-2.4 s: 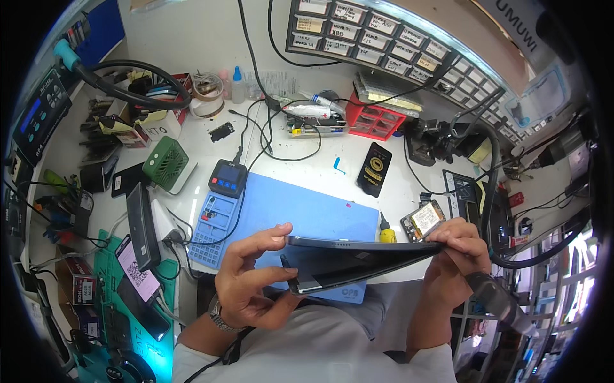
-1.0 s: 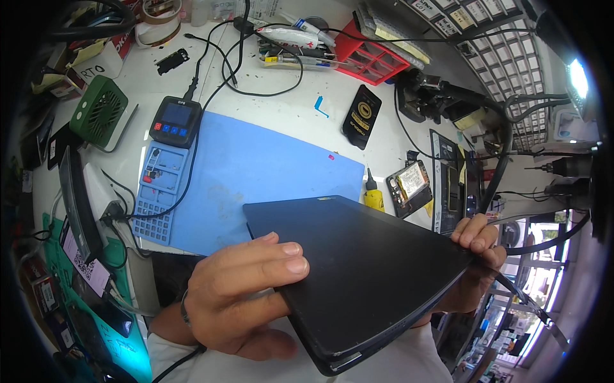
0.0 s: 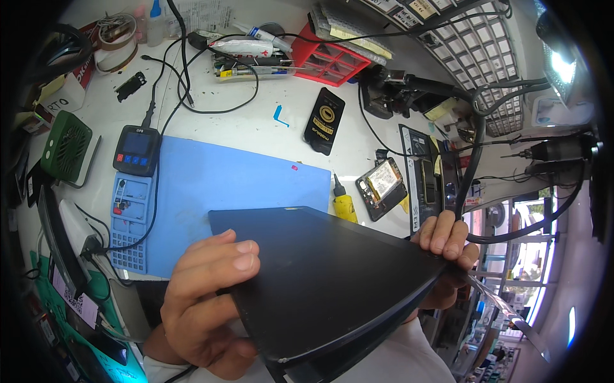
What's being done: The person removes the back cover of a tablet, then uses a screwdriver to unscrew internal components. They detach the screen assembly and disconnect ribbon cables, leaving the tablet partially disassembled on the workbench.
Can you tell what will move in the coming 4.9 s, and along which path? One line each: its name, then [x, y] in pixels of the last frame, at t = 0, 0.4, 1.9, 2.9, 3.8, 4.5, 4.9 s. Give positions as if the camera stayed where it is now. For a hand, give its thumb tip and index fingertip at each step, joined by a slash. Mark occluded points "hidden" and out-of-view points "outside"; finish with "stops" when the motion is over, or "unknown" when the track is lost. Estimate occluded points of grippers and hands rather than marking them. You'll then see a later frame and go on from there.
dark grey tablet body: [331, 273] [329, 264] [377, 231] [397, 153] hidden [386, 164] [383, 167]
black tablet screen panel: [360, 349] [339, 336] [387, 240] [384, 213] hidden [373, 212] [371, 209]
black plastic card with gold GLASS lettering: [507, 311] [506, 291] [488, 255] [452, 130] [402, 244] [389, 191] [372, 186]
left hand: [261, 347]/[249, 285] [268, 370]/[240, 284] [315, 276]/[365, 253] [389, 173]/[399, 158] [348, 180]/[374, 152] [385, 152]/[386, 160] [383, 150]/[385, 156]
right hand: [464, 275]/[460, 270] [441, 262]/[460, 248] [430, 220]/[448, 209] [416, 166]/[417, 145] [406, 181]/[437, 170] [369, 190]/[387, 181] [355, 195]/[371, 189]

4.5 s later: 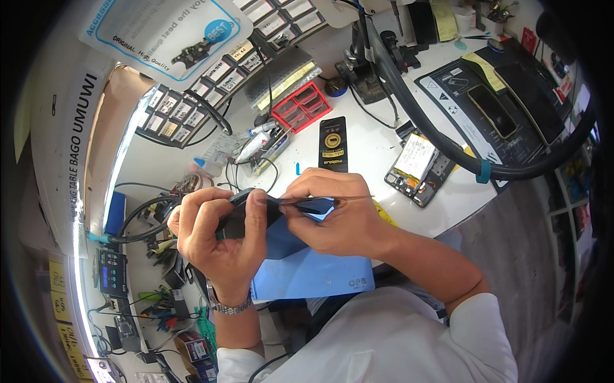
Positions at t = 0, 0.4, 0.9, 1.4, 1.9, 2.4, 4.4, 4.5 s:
dark grey tablet body: [264, 199] [270, 199] [275, 209] [285, 234] [279, 237] [280, 234] [285, 239] [285, 239]
black tablet screen panel: [273, 232] [278, 229] [279, 231] [284, 240] [281, 247] [282, 243] [287, 248] [287, 247]
black plastic card with gold GLASS lettering: [324, 198] [314, 202] [345, 224] [373, 284] [356, 295] [326, 302] [330, 291] [335, 294]
left hand: [257, 194]/[235, 210] [255, 195]/[237, 207] [254, 207]/[238, 210] [260, 241]/[237, 253] [259, 253]/[235, 267] [260, 250]/[237, 264] [260, 258]/[236, 266] [260, 258]/[237, 266]
right hand: [290, 212]/[287, 203] [300, 216]/[297, 209] [311, 228]/[309, 219] [330, 264]/[324, 242] [323, 267]/[315, 242] [315, 263]/[311, 239] [325, 264]/[322, 244] [326, 266]/[323, 246]

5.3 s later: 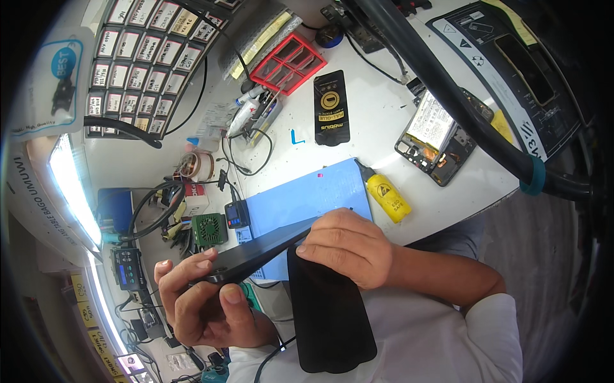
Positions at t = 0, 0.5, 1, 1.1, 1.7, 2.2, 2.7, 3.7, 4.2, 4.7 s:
dark grey tablet body: [267, 245] [265, 252] [265, 258] [265, 258] [264, 257] [264, 255] [266, 250] [266, 241] [261, 228] [250, 229]
black tablet screen panel: [266, 259] [264, 273] [266, 280] [266, 281] [265, 277] [266, 272] [268, 267] [266, 256] [259, 241] [255, 252]
black plastic card with gold GLASS lettering: [330, 311] [332, 320] [332, 329] [328, 329] [322, 320] [325, 303] [332, 283] [361, 236] [372, 224] [364, 218]
left hand: [232, 282]/[217, 288] [240, 298]/[219, 302] [244, 307]/[224, 310] [244, 306]/[224, 309] [245, 301]/[222, 304] [243, 300]/[222, 299] [245, 297]/[220, 291] [232, 278]/[207, 260] [224, 248]/[208, 229] [230, 225]/[219, 220]
right hand: [316, 266]/[304, 246] [318, 271]/[304, 254] [316, 277]/[305, 260] [315, 278]/[303, 260] [319, 268]/[307, 251] [327, 261]/[316, 244] [331, 257]/[327, 236] [356, 228]/[355, 222] [349, 223]/[350, 220] [350, 219]/[350, 212]

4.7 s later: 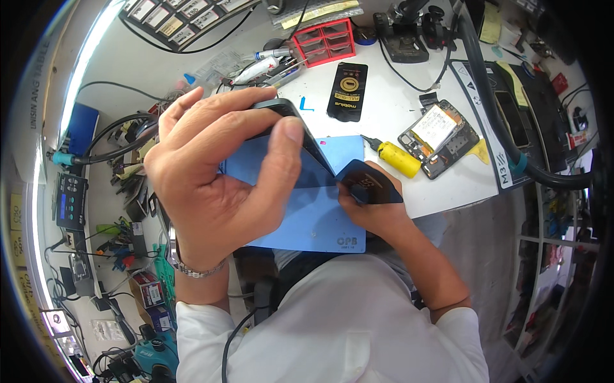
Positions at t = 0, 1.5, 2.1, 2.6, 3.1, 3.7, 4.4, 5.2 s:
dark grey tablet body: [309, 139] [176, 141] [232, 180] [234, 177] [241, 182] [241, 189] [242, 187] [255, 169]
black tablet screen panel: [302, 168] [221, 157] [262, 185] [261, 182] [266, 188] [267, 194] [267, 193] [274, 187]
black plastic card with gold GLASS lettering: [370, 184] [376, 117] stops
left hand: [286, 129]/[272, 121] [154, 113]/[157, 115] [178, 205]/[189, 199] [183, 202]/[193, 195] [189, 198]/[193, 197] [191, 194]/[191, 196] [193, 191]/[192, 188] [213, 188]/[208, 181]
right hand: [342, 190]/[347, 182] [337, 166]/[350, 140] [333, 172]/[341, 148] [332, 177]/[341, 160] [331, 181]/[347, 173] [334, 183]/[344, 180] [332, 178]/[342, 177] [336, 163]/[345, 160]

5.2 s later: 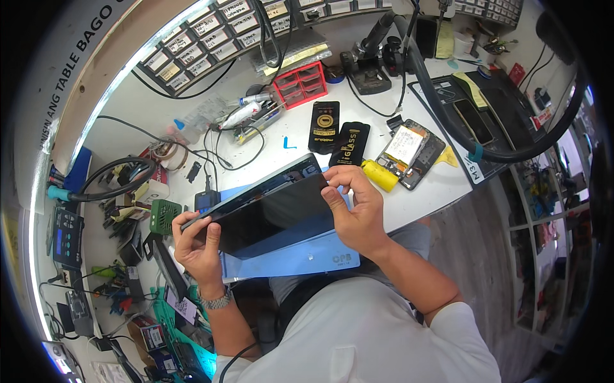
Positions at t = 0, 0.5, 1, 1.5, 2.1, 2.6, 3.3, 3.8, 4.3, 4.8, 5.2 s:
dark grey tablet body: [264, 190] [243, 171] [281, 185] hidden hidden hidden [304, 223] stops
black tablet screen panel: [271, 216] [271, 209] [300, 230] [306, 210] [300, 185] [300, 183] [275, 203] [269, 207] [285, 189] [277, 202] [262, 193]
left hand: [213, 224]/[207, 218] [206, 203]/[209, 202] [246, 219]/[240, 221] [278, 256]/[253, 196] [259, 245]/[232, 194] [277, 264]/[238, 185] [276, 270]/[233, 187] [280, 265]/[231, 184] [275, 256]/[237, 186] [272, 271]/[237, 182] [248, 231]/[242, 171]
right hand: [323, 188]/[330, 184] [321, 157]/[322, 161] [329, 176]/[332, 181] [308, 166]/[312, 172] [283, 151]/[292, 145] [289, 140]/[299, 146] [491, 370]/[485, 333] unknown

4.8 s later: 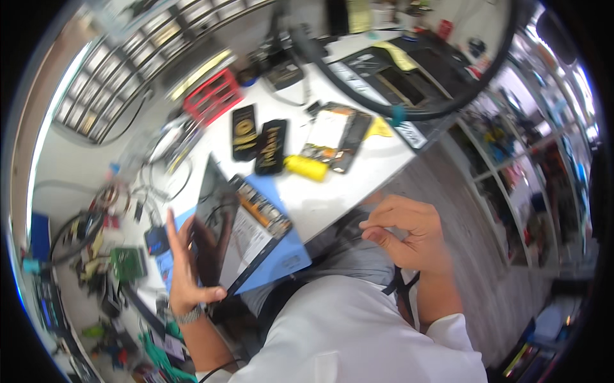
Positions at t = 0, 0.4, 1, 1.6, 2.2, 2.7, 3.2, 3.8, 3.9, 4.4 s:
black tablet screen panel: [213, 222] [195, 218] [203, 214] [238, 226] [259, 249] [237, 254] [224, 256] stops
left hand: [225, 292]/[174, 212] [188, 259]/[176, 200] [221, 271]/[158, 208] [239, 295]/[184, 207] [246, 304]/[225, 224] [253, 298]/[227, 229] [255, 296]/[222, 241] [255, 299]/[218, 241] [254, 298]/[218, 236] [257, 299]/[221, 235]
right hand: [362, 235]/[367, 229] [288, 216]/[287, 211] [288, 176]/[280, 163] [287, 155]/[282, 148] [297, 235]/[295, 206] [294, 220]/[295, 195] [205, 139]/[201, 133] [194, 143]/[189, 140] [195, 142]/[189, 137] [209, 169]/[194, 136]

